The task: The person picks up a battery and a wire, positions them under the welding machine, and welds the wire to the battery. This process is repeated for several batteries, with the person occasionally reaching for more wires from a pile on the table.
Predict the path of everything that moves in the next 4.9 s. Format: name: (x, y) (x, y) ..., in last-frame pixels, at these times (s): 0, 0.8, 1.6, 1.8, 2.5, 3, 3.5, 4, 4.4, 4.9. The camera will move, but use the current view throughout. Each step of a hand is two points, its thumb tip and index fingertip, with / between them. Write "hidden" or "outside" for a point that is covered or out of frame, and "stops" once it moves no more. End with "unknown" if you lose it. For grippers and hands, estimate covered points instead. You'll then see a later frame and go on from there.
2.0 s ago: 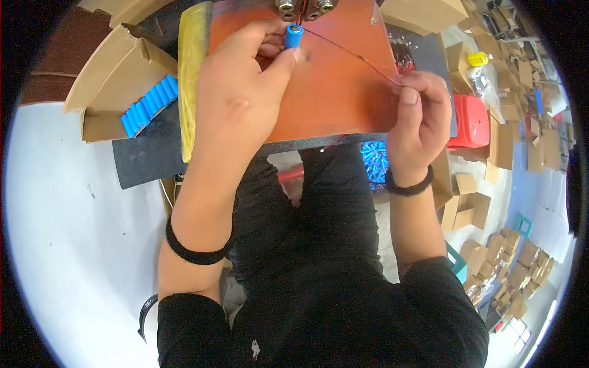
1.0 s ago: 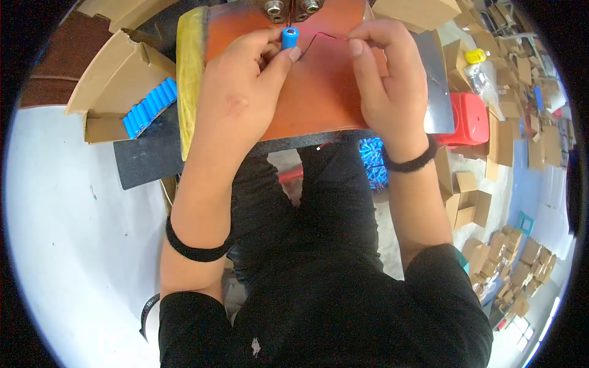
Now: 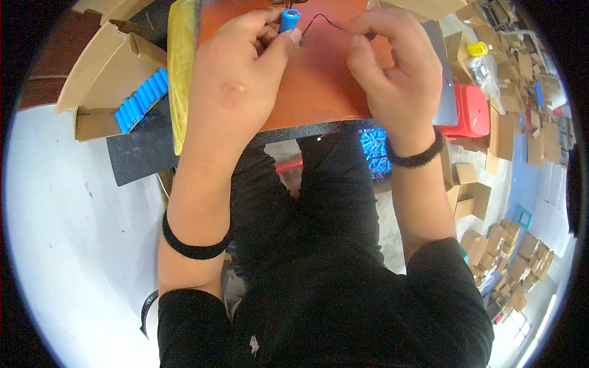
blue cylindrical battery: (289, 21) (335, 47) hidden hidden hidden hidden hidden hidden hidden hidden
red and black wire lead: (329, 21) (379, 33) hidden hidden hidden hidden hidden hidden hidden hidden
blue cylindrical battery: hidden hidden (134, 86) (150, 81) (302, 52) (298, 39) (293, 30) (286, 22) (286, 21) (298, 40)
red and black wire lead: hidden hidden hidden hidden (460, 61) (442, 41) (382, 26) (364, 11) (361, 10) (359, 15)
left hand: (296, 37)/(279, 21) (301, 60)/(288, 32) (127, 98)/(126, 80) (137, 103)/(135, 78) (298, 60)/(296, 33) (302, 51)/(295, 25) (297, 44)/(284, 22) (292, 33)/(275, 17) (292, 34)/(277, 19) (309, 55)/(295, 28)
right hand: (364, 35)/(363, 23) (411, 50)/(412, 40) (449, 123)/(454, 113) (425, 74)/(428, 69) (489, 63)/(490, 59) (464, 41)/(464, 34) (422, 39)/(437, 36) (417, 25)/(429, 22) (416, 23)/(429, 22) (386, 21)/(400, 9)

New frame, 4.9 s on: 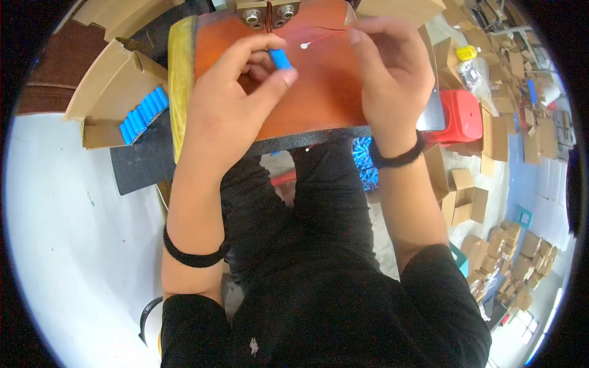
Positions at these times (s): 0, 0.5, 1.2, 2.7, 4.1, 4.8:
blue cylindrical battery: (280, 60) (271, 42) (270, 41) (422, 151) hidden hidden
red and black wire lead: (331, 32) (310, 28) (299, 37) (437, 151) hidden hidden
blue cylindrical battery: hidden hidden hidden (165, 100) (271, 64) (279, 55)
red and black wire lead: hidden hidden hidden hidden (452, 64) (394, 55)
left hand: (290, 72)/(277, 49) (271, 59)/(260, 43) (272, 55)/(260, 46) (168, 101)/(162, 87) (270, 77)/(265, 51) (278, 69)/(272, 45)
right hand: (356, 34)/(367, 23) (348, 18)/(361, 14) (326, 20)/(332, 12) (447, 146)/(450, 143) (469, 69)/(464, 65) (413, 62)/(414, 55)

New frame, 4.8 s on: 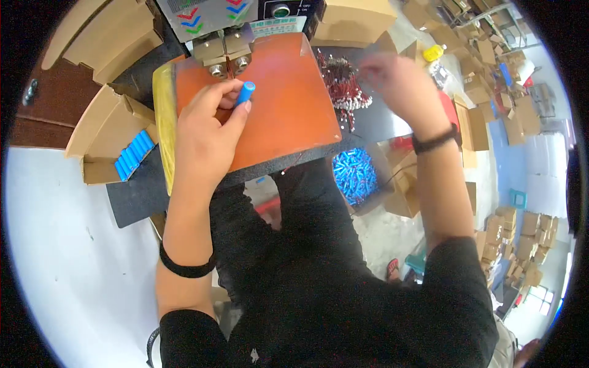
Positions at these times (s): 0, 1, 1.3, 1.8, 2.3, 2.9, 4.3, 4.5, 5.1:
blue cylindrical battery: (245, 94) (238, 86) (236, 88) (235, 86) (236, 85) (232, 84) (240, 83) stops
red and black wire lead: (350, 74) (293, 91) (290, 98) (286, 102) (287, 96) (288, 93) (270, 77) stops
left hand: (245, 106)/(238, 85) (242, 100)/(231, 84) (240, 100)/(229, 85) (242, 99)/(230, 83) (239, 98)/(228, 83) (240, 95)/(227, 81) (242, 97)/(230, 83) (242, 96)/(230, 83) (241, 95)/(230, 93)
right hand: (368, 77)/(369, 69) (330, 95)/(328, 92) (336, 116)/(344, 108) (325, 111)/(331, 103) (331, 113)/(336, 106) (325, 98)/(330, 90) (281, 66)/(274, 68) (280, 66)/(275, 69) (278, 69)/(275, 73)

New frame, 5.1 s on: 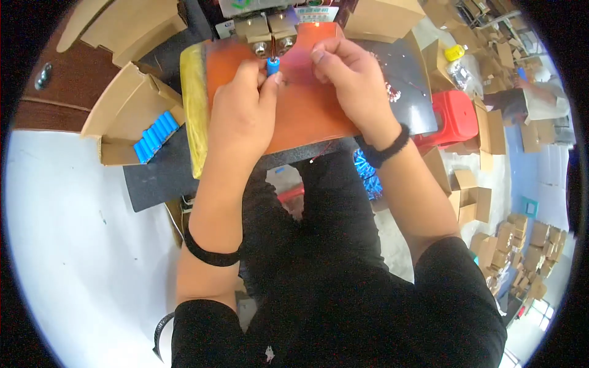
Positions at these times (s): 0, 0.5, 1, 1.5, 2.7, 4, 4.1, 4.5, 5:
blue cylindrical battery: hidden hidden hidden hidden hidden hidden hidden (163, 132) (167, 120)
left hand: (275, 79)/(262, 77) (272, 84)/(263, 77) (269, 83)/(259, 75) (268, 85)/(258, 79) (269, 80)/(262, 68) (270, 82)/(258, 68) (278, 87)/(264, 72) (169, 131)/(164, 119) (160, 116)/(156, 106)
right hand: (314, 56)/(310, 60) (323, 51)/(317, 56) (313, 53)/(308, 58) (311, 54)/(306, 60) (315, 59)/(313, 61) (319, 55)/(313, 54) (333, 53)/(325, 54) (431, 135)/(426, 137) (429, 159)/(432, 149)

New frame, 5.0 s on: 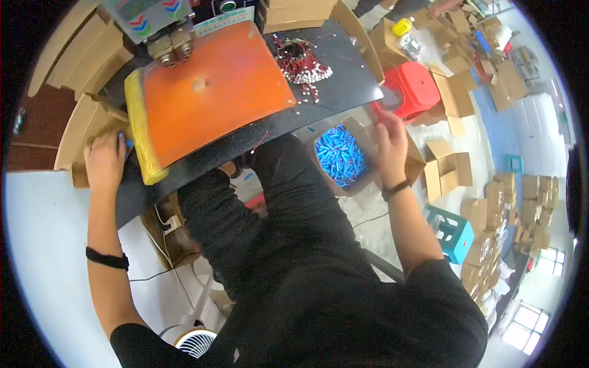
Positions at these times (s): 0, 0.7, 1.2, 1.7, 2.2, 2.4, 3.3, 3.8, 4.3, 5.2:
blue cylindrical battery: (126, 142) (206, 113) (201, 103) (201, 100) (200, 82) (194, 81) (195, 75) (195, 74) (186, 86) (180, 96)
red and black wire lead: hidden hidden hidden (338, 34) (247, 71) (245, 67) (257, 53) (239, 59) (235, 73) (221, 66)
left hand: (119, 139)/(115, 131) (198, 120)/(203, 100) (200, 111)/(197, 92) (200, 108)/(196, 87) (204, 91)/(197, 79) (197, 88)/(192, 76) (200, 77)/(196, 69) (199, 82)/(190, 72) (191, 90)/(186, 84) (190, 102)/(186, 95)

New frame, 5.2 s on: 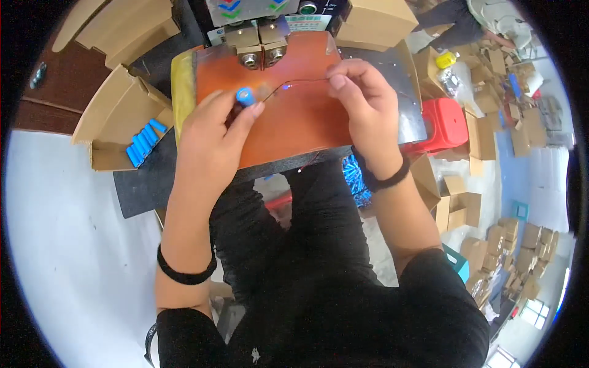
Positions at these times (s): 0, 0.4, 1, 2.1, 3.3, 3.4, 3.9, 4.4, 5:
blue cylindrical battery: (245, 98) (266, 86) (266, 81) hidden hidden hidden hidden hidden hidden
red and black wire lead: (302, 80) (295, 72) (292, 67) hidden hidden hidden hidden hidden hidden
blue cylindrical battery: hidden hidden hidden (155, 118) (229, 109) (226, 107) (229, 104) (263, 93) (263, 84)
red and black wire lead: hidden hidden hidden hidden (394, 90) (398, 92) (421, 106) (322, 73) (325, 84)
left hand: (256, 110)/(250, 99) (268, 98)/(259, 90) (269, 93)/(257, 90) (155, 124)/(153, 113) (216, 116)/(218, 100) (213, 114)/(215, 97) (231, 115)/(224, 96) (268, 102)/(260, 86) (271, 96)/(259, 79)
right hand: (336, 78)/(332, 76) (319, 70)/(317, 68) (314, 71)/(312, 66) (406, 159)/(410, 149) (406, 96)/(407, 94) (422, 92)/(421, 91) (436, 117)/(433, 111) (355, 80)/(352, 73) (369, 91)/(364, 82)

